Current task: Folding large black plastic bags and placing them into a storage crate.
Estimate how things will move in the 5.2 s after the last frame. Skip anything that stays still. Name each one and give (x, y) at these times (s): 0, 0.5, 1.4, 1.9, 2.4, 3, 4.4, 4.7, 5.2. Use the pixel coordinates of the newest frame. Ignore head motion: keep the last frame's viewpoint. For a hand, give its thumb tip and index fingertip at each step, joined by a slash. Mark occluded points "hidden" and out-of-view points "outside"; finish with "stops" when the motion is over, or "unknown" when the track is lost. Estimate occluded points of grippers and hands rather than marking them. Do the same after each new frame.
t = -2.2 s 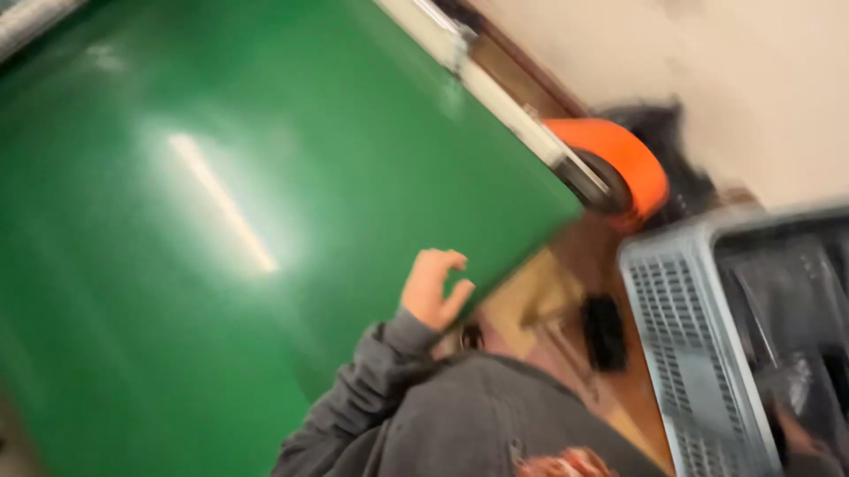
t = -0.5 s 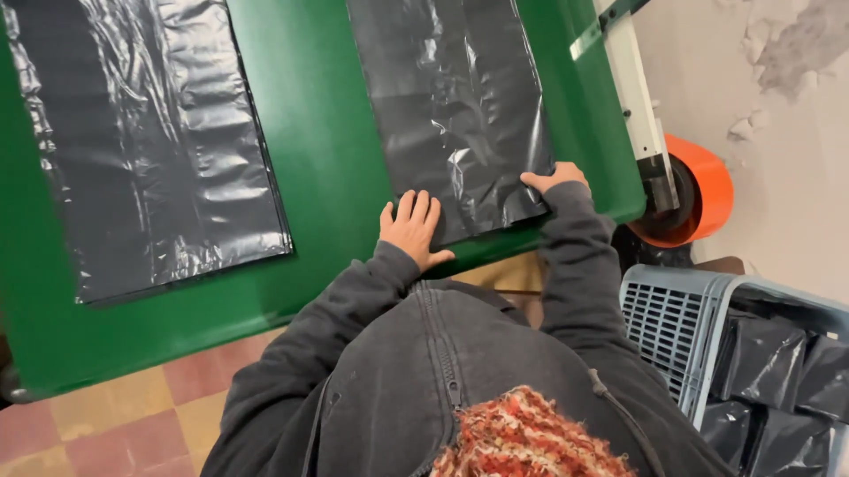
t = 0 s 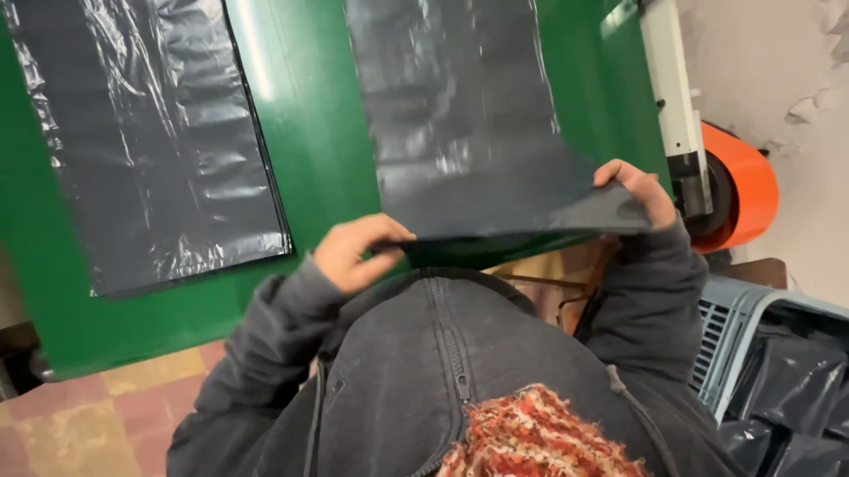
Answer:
black plastic bag: (471, 139) (454, 95) (451, 126) (483, 161) (495, 166) (493, 184) stops
black plastic bag: (153, 139) (153, 139) (153, 139) (153, 139) (153, 139) (101, 204) (189, 229) (161, 232) (184, 252)
left hand: (395, 249)/(403, 234) (362, 51)/(347, 42) (329, 113)/(379, 111) (448, 219)/(443, 212) (465, 151)/(447, 144) (245, 298)/(197, 265) (216, 346)/(191, 311) (209, 336)/(192, 311) (230, 374)/(216, 334)
right hand: (647, 171)/(603, 183) (530, 16)/(529, 21) (524, 153)/(516, 141) (458, 228)/(447, 204) (520, 188)/(522, 188) (256, 301)/(216, 258) (183, 191)/(142, 143) (261, 311)/(216, 267) (322, 337)/(297, 317)

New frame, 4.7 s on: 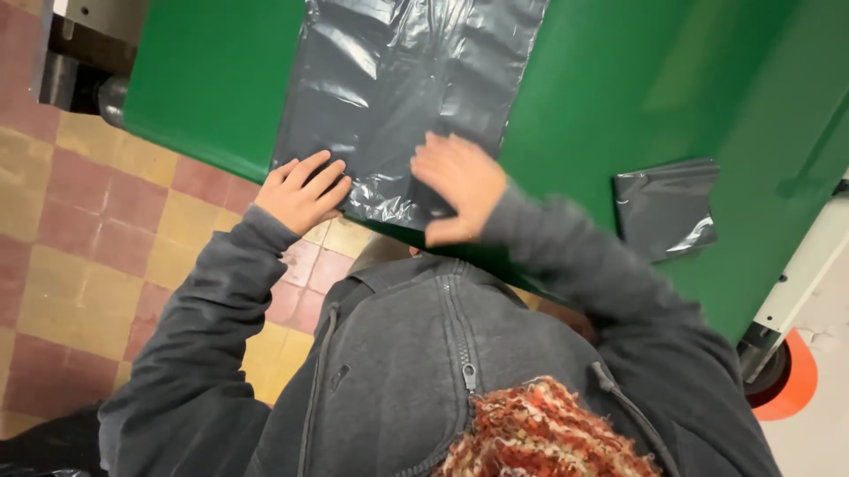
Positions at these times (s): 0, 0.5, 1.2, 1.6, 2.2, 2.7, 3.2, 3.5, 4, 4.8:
black plastic bag: (666, 209) (666, 209) (666, 209) (666, 209) (666, 209) (666, 209) (666, 209) (666, 209) (733, 276) outside
black plastic bag: (405, 93) (412, 114) (428, 88) (442, 68) (438, 90) (437, 105) (456, 131) (503, 141) (643, 204) outside
left hand: (338, 210)/(347, 179) (347, 261)/(358, 216) (337, 207)/(337, 193) outside outside/(389, 20) (370, 155)/(369, 136) (446, 119)/(421, 124) (540, 156)/(535, 140) (710, 219)/(711, 194) (636, 327)/(649, 316)
right hand: (428, 226)/(418, 158) (450, 280)/(448, 249) (481, 230)/(495, 201) (545, 25)/outside (517, 41)/(524, 17) (446, 180)/(439, 131) (490, 163)/(482, 168) (544, 194)/(570, 181) (699, 265)/(748, 277) outside

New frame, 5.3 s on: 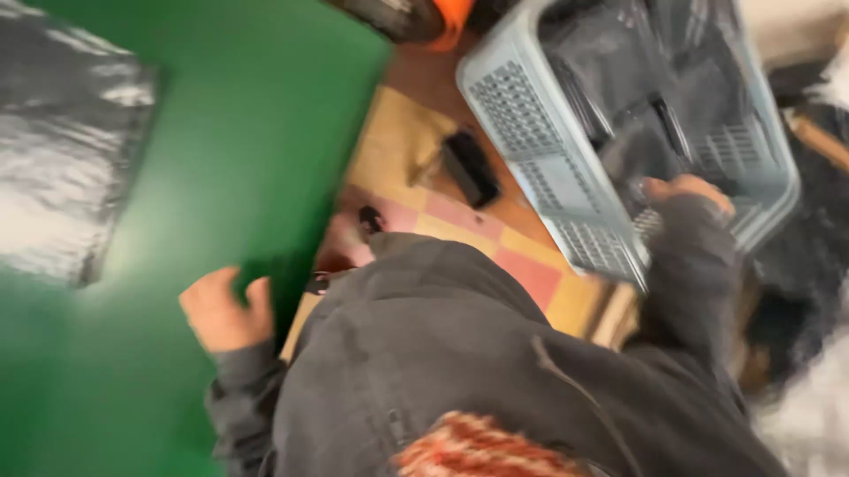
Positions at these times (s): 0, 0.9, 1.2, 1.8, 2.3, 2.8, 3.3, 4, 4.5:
black plastic bag: (64, 146) (49, 181) (61, 245) (139, 192) (98, 199) (137, 197) (197, 153) (128, 169) (144, 177)
left hand: (266, 278)/(238, 269) (262, 262)/(224, 265) (220, 359)/(208, 347) (35, 221)/(26, 226) (77, 232)/(112, 201) (155, 264)/(103, 259) (216, 198)/(225, 197) (87, 330)/(14, 355) (75, 386)/(54, 392)
right hand: (636, 182)/(666, 195) (240, 109)/(239, 71) (312, 126)/(306, 127) (65, 48)/(80, 33) (89, 99)/(67, 90) (251, 143)/(232, 144) (274, 209)/(245, 218) (156, 185)/(151, 167) (51, 405)/(3, 391)

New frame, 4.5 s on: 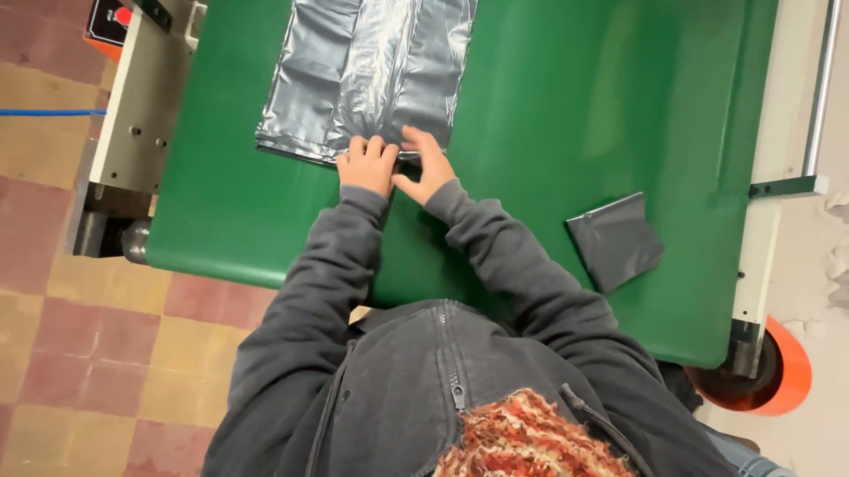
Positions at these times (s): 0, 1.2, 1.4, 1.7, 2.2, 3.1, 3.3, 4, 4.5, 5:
black plastic bag: (614, 242) (614, 242) (614, 242) (614, 242) (614, 242) (614, 242) (614, 242) (632, 220) (613, 248) outside
black plastic bag: (371, 73) (472, 122) (467, 118) (464, 135) (467, 156) (483, 165) (483, 170) (639, 223) (630, 254) outside
left hand: (397, 164)/(392, 151) (419, 30)/(400, 16) (462, 93)/(449, 89) (356, 80)/(407, 106) (400, 207)/(399, 202) (457, 146)/(452, 135) (465, 142)/(457, 130) (637, 173)/(628, 158) (638, 222)/(638, 205) (690, 402)/(701, 377)
right hand: (406, 166)/(411, 125) (526, 87)/(544, 66) (521, 91)/(531, 74) (524, 159)/(520, 146) (455, 219)/(446, 190) (488, 195)/(489, 198) (494, 195)/(492, 194) (672, 224)/(711, 227) (649, 248)/(710, 227) outside

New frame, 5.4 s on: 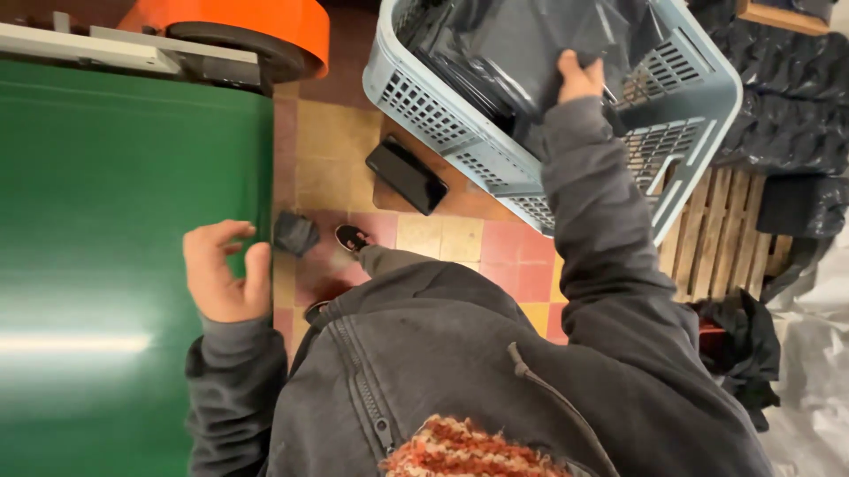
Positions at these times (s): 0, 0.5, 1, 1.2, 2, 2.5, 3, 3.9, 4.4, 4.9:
black plastic bag: hidden hidden outside outside outside (35, 258) (41, 260) (24, 250) (93, 202) (57, 198)
left hand: (259, 244)/(243, 228) (198, 309)/(173, 306) (203, 332)/(145, 338) (207, 327)/(134, 333) (152, 396)/(135, 393) outside outside (108, 328)/(90, 329) (37, 250)/(61, 257) (62, 268)/(22, 282)
right hand: (570, 54)/(576, 42) (479, 4)/outside (72, 164)/(35, 106) (107, 165)/(82, 95) (114, 156)/(92, 147) outside outside (112, 271)/(49, 282) (125, 190)/(113, 185) (80, 254)/(22, 245)

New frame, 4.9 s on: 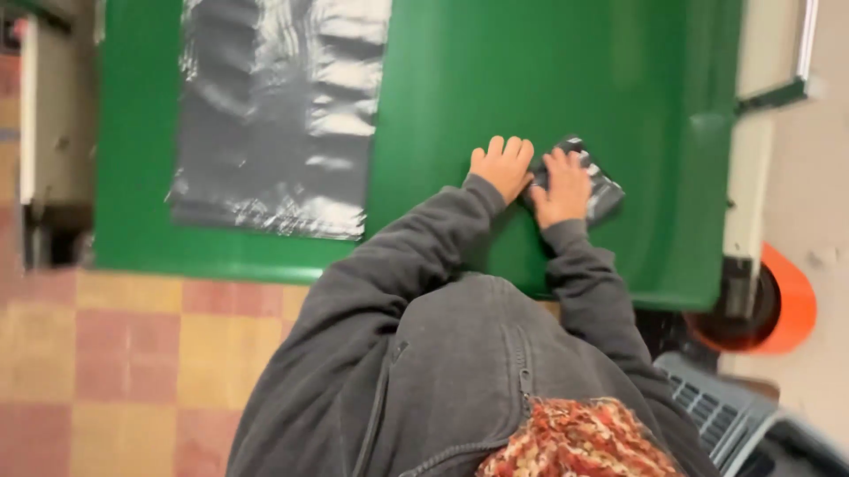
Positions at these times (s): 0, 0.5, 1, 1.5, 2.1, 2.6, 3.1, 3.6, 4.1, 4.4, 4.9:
black plastic bag: (584, 186) (550, 182) (550, 182) (550, 182) (550, 182) (550, 182) (550, 182) (550, 182) (602, 204) (582, 210) (629, 347)
black plastic bag: (279, 117) (220, 117) (234, 132) (265, 74) (309, 79) (291, 100) (346, 117) (396, 133) (585, 203) (569, 203) (626, 346)
left hand: (527, 179)/(521, 154) (282, 242)/(246, 197) (233, 245)/(233, 226) (178, 138)/(178, 128) (218, 12)/outside (149, 66)/(188, 60) (305, 185)/(307, 175) (366, 116)/(352, 104) (589, 170)/(572, 155) (581, 190)/(563, 170) (661, 376)/(698, 382)
right hand: (532, 189)/(549, 158) (304, 241)/(286, 188) (308, 248)/(293, 222) (359, 117)/(365, 105) (344, 7)/outside (349, 109)/(334, 96) (336, 207)/(310, 181) (415, 161)/(416, 164) (647, 213)/(677, 210) (625, 218)/(661, 209) (664, 391)/(700, 371)

